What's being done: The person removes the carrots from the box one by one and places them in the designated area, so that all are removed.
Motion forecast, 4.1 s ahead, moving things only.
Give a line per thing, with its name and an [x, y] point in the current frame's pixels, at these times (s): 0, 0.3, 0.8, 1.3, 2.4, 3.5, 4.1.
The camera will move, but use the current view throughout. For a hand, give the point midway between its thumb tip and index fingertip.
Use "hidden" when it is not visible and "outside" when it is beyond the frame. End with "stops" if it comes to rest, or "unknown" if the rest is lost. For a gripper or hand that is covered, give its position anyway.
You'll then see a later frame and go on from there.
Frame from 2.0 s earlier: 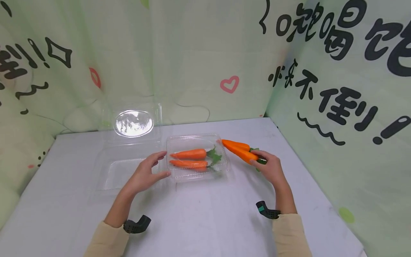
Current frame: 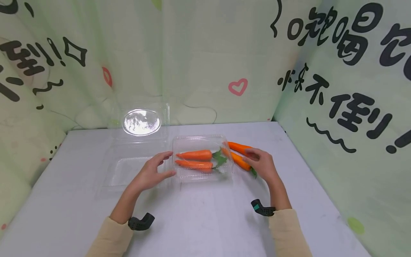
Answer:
right hand: [248, 154] [239, 152] [226, 157] [223, 157] [222, 158] [226, 157] [227, 156]

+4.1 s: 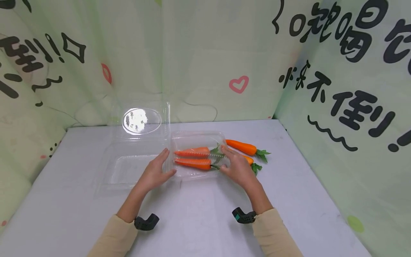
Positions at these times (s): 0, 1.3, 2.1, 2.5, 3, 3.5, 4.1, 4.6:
orange carrot with green leaves: [195, 163] [195, 163] [195, 163] [194, 166] [196, 160] [203, 152] [214, 149] [222, 148]
right hand: [227, 154] [217, 155] [206, 164] [205, 167] [209, 162] [216, 155] [226, 153] [234, 153]

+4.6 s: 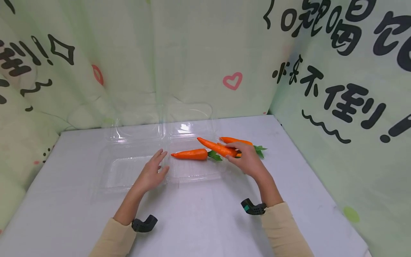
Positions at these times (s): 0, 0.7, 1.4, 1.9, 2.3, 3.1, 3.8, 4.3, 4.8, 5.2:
orange carrot with green leaves: [218, 148] [227, 148] [231, 148] [232, 150] [234, 153] [236, 155] [234, 161] stops
right hand: [230, 151] [239, 151] [243, 152] [243, 154] [244, 155] [247, 157] [243, 161] [244, 155] [238, 153] [227, 151]

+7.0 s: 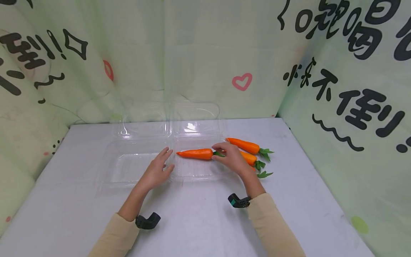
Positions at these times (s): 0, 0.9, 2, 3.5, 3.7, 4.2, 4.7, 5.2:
orange carrot with green leaves: [197, 153] [197, 154] [197, 152] [206, 145] [207, 144] [211, 142] [218, 142] [226, 141]
right hand: [217, 152] [210, 153] [210, 153] [219, 146] [221, 146] [225, 144] [231, 144] [240, 143]

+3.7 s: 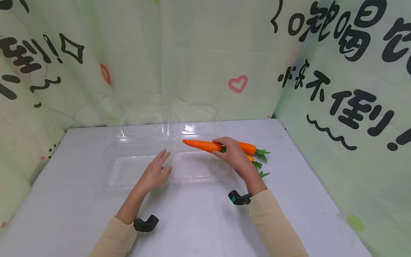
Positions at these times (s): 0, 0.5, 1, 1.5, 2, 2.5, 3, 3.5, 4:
orange carrot with green leaves: [204, 146] [208, 143] [215, 143] [223, 142] [230, 141] [235, 143] [241, 144] stops
right hand: [218, 147] [222, 145] [228, 145] [236, 144] [242, 144] [248, 144] [253, 146] stops

